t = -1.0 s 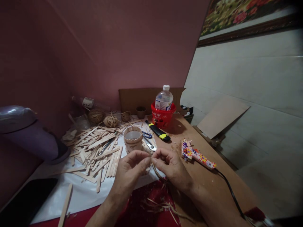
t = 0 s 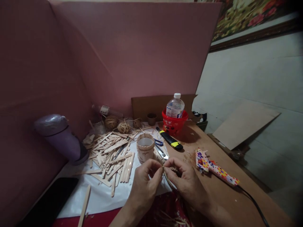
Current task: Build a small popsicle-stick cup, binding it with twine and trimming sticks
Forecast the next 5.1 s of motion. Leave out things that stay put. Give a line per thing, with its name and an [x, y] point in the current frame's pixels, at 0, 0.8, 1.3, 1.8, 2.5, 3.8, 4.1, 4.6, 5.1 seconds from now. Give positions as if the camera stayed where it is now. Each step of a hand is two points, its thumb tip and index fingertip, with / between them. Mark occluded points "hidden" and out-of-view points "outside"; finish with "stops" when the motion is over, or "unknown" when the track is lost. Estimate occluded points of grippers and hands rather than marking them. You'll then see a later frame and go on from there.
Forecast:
right hand: [164, 168]/[164, 173] [166, 166]/[168, 170] [167, 165]/[168, 169] [167, 165]/[167, 168] [166, 165]/[164, 166] [167, 173]/[162, 172] [167, 172]/[163, 173] [165, 172]/[163, 174] [167, 168]/[164, 169]

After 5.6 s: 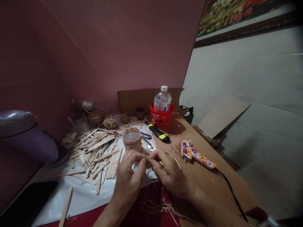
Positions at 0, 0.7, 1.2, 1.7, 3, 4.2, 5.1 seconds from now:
braided jute twine: [148, 161] [148, 162] [151, 162] [140, 200] [139, 196] [140, 198] [147, 195]
right hand: [152, 160]/[150, 163] [152, 161]/[150, 164] [151, 153]/[153, 159] [150, 154]/[153, 160] [150, 155]/[152, 162] [150, 159]/[150, 160] [154, 157]/[153, 157]

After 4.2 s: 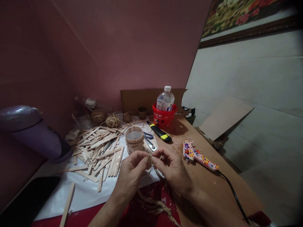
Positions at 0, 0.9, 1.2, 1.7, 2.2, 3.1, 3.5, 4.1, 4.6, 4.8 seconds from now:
braided jute twine: [142, 196] [149, 193] [149, 194] [149, 194] [149, 196] [139, 202] [141, 201] [141, 199] [142, 198] [142, 197]
left hand: [150, 157]/[151, 159] [150, 162]/[149, 162] [149, 163]/[149, 161] [149, 162]/[149, 161] [150, 162]/[151, 161] [154, 161]/[150, 166] [156, 163]/[154, 165] [156, 163]/[154, 167] [153, 160]/[151, 164] [152, 160]/[152, 164]
right hand: [152, 158]/[152, 159] [157, 156]/[156, 156] [159, 156]/[157, 156] [159, 157]/[156, 156] [158, 157]/[155, 157] [163, 150]/[163, 149] [163, 148]/[163, 147] [163, 148]/[163, 147] [160, 157]/[153, 150] [156, 159]/[152, 155]

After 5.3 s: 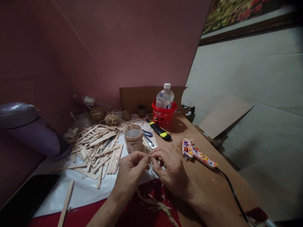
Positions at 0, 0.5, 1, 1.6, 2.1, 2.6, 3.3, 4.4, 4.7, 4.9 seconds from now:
braided jute twine: [141, 197] [141, 196] [141, 195] [141, 192] [142, 193] [141, 195] [140, 193] [142, 187] [144, 190] [144, 194]
left hand: [151, 156]/[150, 163] [149, 155]/[148, 163] [150, 155]/[149, 163] [149, 155]/[149, 161] [150, 154]/[149, 160] [152, 156]/[152, 159] [148, 154]/[149, 157] [151, 154]/[149, 159] [156, 161]/[155, 158] [156, 161]/[154, 160]
right hand: [155, 159]/[151, 161] [154, 157]/[151, 156] [154, 155]/[152, 159] [152, 155]/[149, 157] [153, 155]/[151, 157] [154, 153]/[151, 153] [152, 153]/[152, 159] [151, 152]/[151, 160] [155, 150]/[153, 155] [156, 148]/[153, 153]

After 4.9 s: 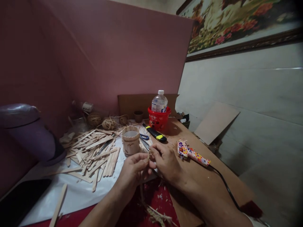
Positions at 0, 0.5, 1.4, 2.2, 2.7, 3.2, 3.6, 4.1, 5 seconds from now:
braided jute twine: [142, 192] [141, 196] [138, 191] [142, 187] [141, 173] [140, 173] [139, 177] [154, 152] [155, 147]
left hand: [152, 158]/[151, 158] [149, 155]/[147, 161] [146, 153]/[144, 159] [151, 157]/[152, 159] [146, 152]/[153, 158] [146, 154]/[148, 159] [145, 155]/[148, 162] [145, 152]/[147, 158] [150, 157]/[150, 158]
right hand: [153, 147]/[150, 152] [151, 139]/[146, 142] [146, 150]/[147, 155] [155, 140]/[156, 145] [165, 134]/[166, 139] [164, 131]/[160, 139] [145, 157]/[140, 152] [156, 137]/[156, 141] [156, 136]/[155, 142]

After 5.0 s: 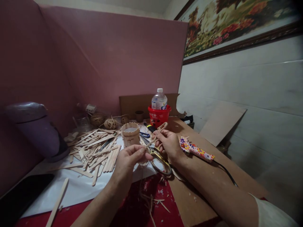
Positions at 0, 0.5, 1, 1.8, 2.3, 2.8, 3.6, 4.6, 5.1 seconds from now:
braided jute twine: [153, 140] [147, 150] [142, 151] [143, 153] [142, 154] [143, 154] [143, 153] [143, 151] [141, 150]
left hand: [148, 149]/[148, 151] [147, 148]/[145, 151] [142, 145]/[141, 148] [144, 146]/[141, 149] [142, 145]/[140, 147] [144, 146]/[142, 148] [144, 147]/[143, 148] [144, 149]/[143, 152] [142, 144]/[140, 148]
right hand: [155, 130]/[154, 136] [148, 141]/[147, 147] [146, 148]/[141, 148] [146, 147]/[143, 149] [147, 147]/[143, 148] [148, 147]/[143, 149] [146, 147]/[144, 151] [146, 148]/[145, 154] [142, 149]/[143, 150]

